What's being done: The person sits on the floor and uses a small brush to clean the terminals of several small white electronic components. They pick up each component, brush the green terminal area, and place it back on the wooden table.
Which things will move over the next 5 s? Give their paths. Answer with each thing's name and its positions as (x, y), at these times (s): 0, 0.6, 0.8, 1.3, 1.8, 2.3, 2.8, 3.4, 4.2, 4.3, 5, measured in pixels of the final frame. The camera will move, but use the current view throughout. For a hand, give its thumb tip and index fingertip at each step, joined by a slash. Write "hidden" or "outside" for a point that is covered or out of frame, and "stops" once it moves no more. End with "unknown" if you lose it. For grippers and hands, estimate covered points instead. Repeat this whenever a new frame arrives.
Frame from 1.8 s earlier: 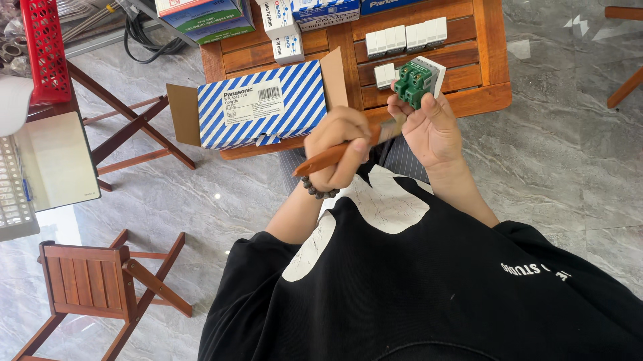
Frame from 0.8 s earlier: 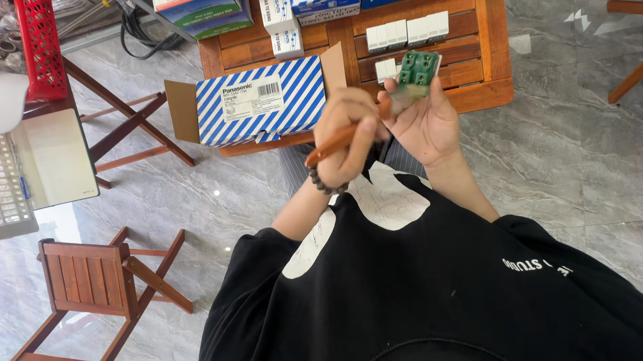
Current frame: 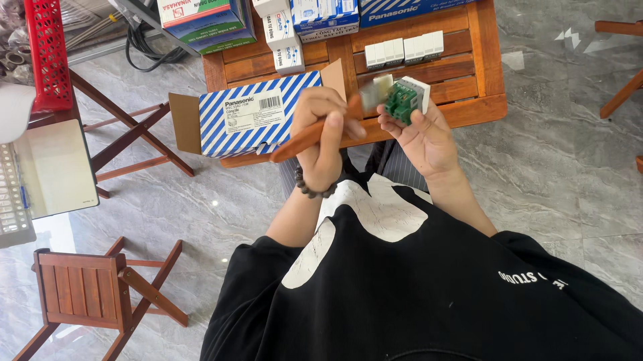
small paintbrush with orange handle: (332, 122) (310, 108) (312, 100) (311, 112) (364, 101) (366, 113) (359, 86) (358, 57) stops
white switch module with green back: (407, 99) (408, 103) (406, 106) (397, 109) (453, 97) (460, 94) (454, 92) (442, 80) (410, 89) (402, 89) (406, 82)
left hand: (334, 111)/(345, 121) (302, 94)/(321, 103) (305, 83)/(317, 99) (314, 89)/(318, 112) (376, 106)/(370, 112) (369, 122)/(368, 115) (363, 125)/(364, 97) (394, 119)/(401, 105) (386, 94)/(400, 72) (379, 93)/(396, 72) (380, 94)/(385, 52)
right hand: (418, 110)/(401, 95) (409, 118)/(412, 86) (402, 125)/(407, 87) (392, 130)/(396, 91) (468, 114)/(447, 74) (475, 105)/(458, 78) (467, 103)/(452, 85) (445, 99)/(443, 72) (385, 110)/(424, 86) (381, 122)/(419, 84) (385, 110)/(417, 58)

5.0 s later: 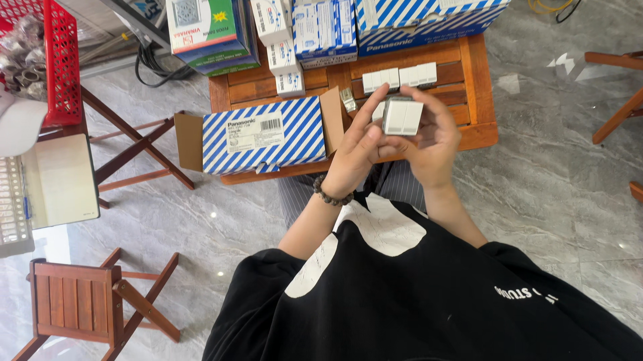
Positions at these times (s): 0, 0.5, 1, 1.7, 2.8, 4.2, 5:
white switch module with green back: (402, 116) (393, 121) (385, 123) (386, 122) (385, 126) (382, 126) (354, 163)
left hand: (377, 127)/(383, 87) (388, 127)/(387, 94) (375, 119)/(379, 104) (378, 125)/(378, 99) (369, 120)/(373, 106) (399, 151)/(377, 98) (363, 167)/(359, 141)
right hand: (382, 141)/(413, 94) (409, 124)/(406, 89) (390, 122)/(392, 100) (394, 131)/(390, 96) (398, 124)/(385, 105) (389, 110)/(388, 104) (322, 153)/(314, 138)

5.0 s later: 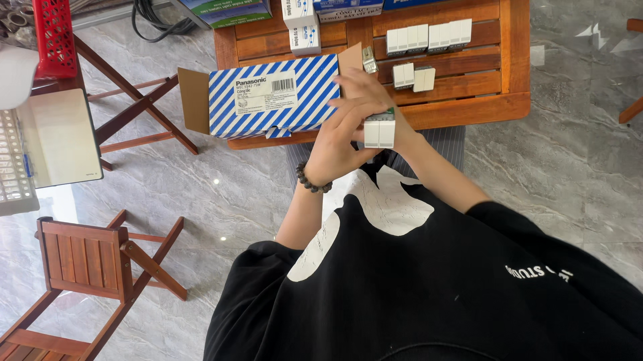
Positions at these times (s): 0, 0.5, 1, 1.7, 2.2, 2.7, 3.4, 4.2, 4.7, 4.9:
small paintbrush with orange handle: (372, 71) (372, 71) (372, 71) (372, 71) (372, 71) (372, 71) (372, 71) (391, 112) (413, 133) (411, 139)
white switch module with green back: (380, 130) (367, 157) (257, 99) (251, 86) (254, 86) (253, 86) hidden hidden hidden hidden
cream-white switch module with green back: (424, 79) (424, 79) (424, 79) (424, 79) (424, 79) (424, 79) (424, 79) (446, 80) (462, 41) (449, 40)
left hand: (385, 136)/(383, 106) (372, 164)/(378, 134) (264, 110)/(256, 86) (257, 98)/(248, 76) (257, 97)/(250, 81) (319, 126)/(308, 101) (397, 130)/(400, 106) (383, 135)/(397, 127) (406, 133)/(406, 119) (405, 131)/(402, 123)
right hand: (337, 120)/(329, 102) (331, 98)/(317, 84) (321, 36)/(317, 12) (324, 3)/(343, 18) (322, 2)/(332, 13) (358, 9)/outside (438, 73)/(438, 61) (428, 94)/(443, 61) (438, 65)/(462, 17) (429, 60)/(452, 9)

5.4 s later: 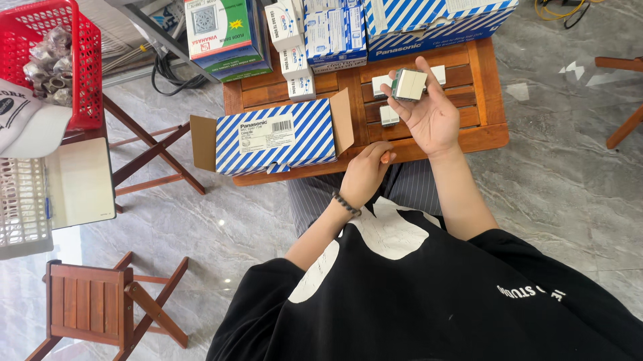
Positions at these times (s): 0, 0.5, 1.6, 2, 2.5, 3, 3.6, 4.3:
small paintbrush with orange handle: (387, 156) (372, 157) (376, 143) (364, 156) (365, 156) (370, 161) (370, 142) (364, 143)
cream-white switch module with green back: (409, 85) (406, 92) (394, 106) (401, 107) (401, 109) (400, 110) (410, 114) (410, 112)
left hand: (393, 155)/(391, 149) (383, 153)/(385, 145) (379, 138)/(385, 133) (367, 140)/(377, 150) (377, 144)/(381, 137) (369, 146)/(379, 158) (370, 135)/(363, 144) (364, 139)/(358, 143)
right hand: (427, 86)/(417, 60) (419, 92)/(414, 68) (408, 104)/(402, 82) (411, 102)/(400, 80) (412, 101)/(396, 86) (417, 98)/(393, 89) (422, 104)/(396, 98) (424, 100)/(389, 106)

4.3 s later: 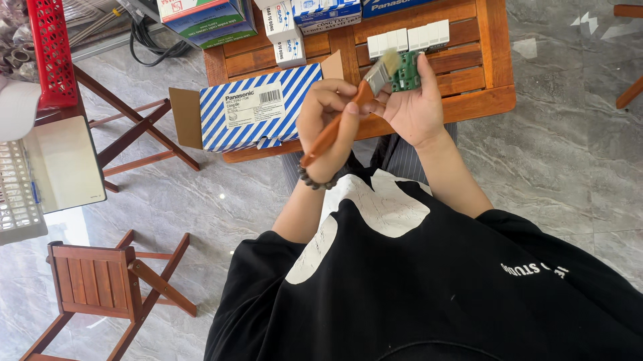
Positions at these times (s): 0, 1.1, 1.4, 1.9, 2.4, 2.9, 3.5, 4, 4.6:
small paintbrush with orange handle: (350, 110) (350, 135) (343, 121) (334, 144) (331, 132) (335, 137) (347, 150) (329, 127) (334, 126)
cream-white switch module with green back: (405, 71) (398, 78) (388, 80) (383, 81) (383, 88) (385, 86) (393, 84) (402, 102) (398, 110)
left hand: (354, 105)/(347, 111) (360, 120)/(350, 129) (345, 111)/(340, 121) (346, 130)/(339, 139) (334, 119)/(327, 127) (336, 123)/(330, 132) (354, 131)/(350, 139) (324, 112)/(342, 121) (336, 109)/(344, 123)
right hand: (422, 58)/(383, 67) (409, 70)/(381, 78) (402, 73)/(378, 64) (393, 79)/(370, 67) (403, 71)/(366, 76) (406, 64)/(366, 73) (415, 63)/(373, 71) (410, 80)/(383, 87) (403, 90)/(381, 101)

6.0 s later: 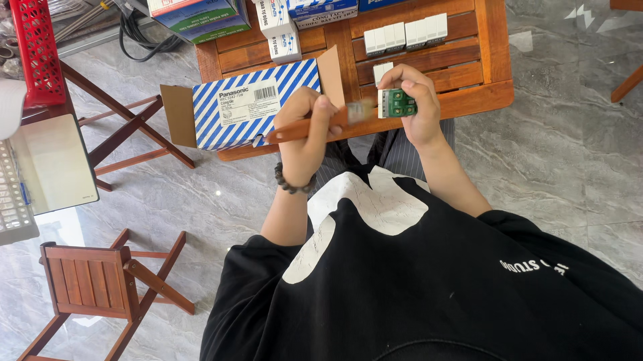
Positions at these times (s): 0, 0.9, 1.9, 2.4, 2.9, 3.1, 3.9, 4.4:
small paintbrush with orange handle: (321, 123) (324, 124) (348, 144) (322, 121) (330, 119) (321, 110) (312, 116) (323, 121)
cream-white switch module with green back: (397, 103) (401, 106) (394, 85) (389, 87) (401, 91) (402, 91) (401, 87) (396, 90)
left hand: (325, 100)/(334, 117) (328, 97)/(337, 119) (362, 124)/(370, 127) (324, 95)/(338, 111) (329, 94)/(349, 106) (324, 86)/(340, 100) (314, 93)/(327, 108) (325, 103)/(340, 114)
right hand: (403, 85)/(381, 89) (407, 87)/(383, 90) (409, 81)/(398, 67) (399, 94)/(397, 67) (416, 91)/(400, 69) (423, 87)/(404, 70) (419, 76)/(403, 66) (410, 74)/(386, 69)

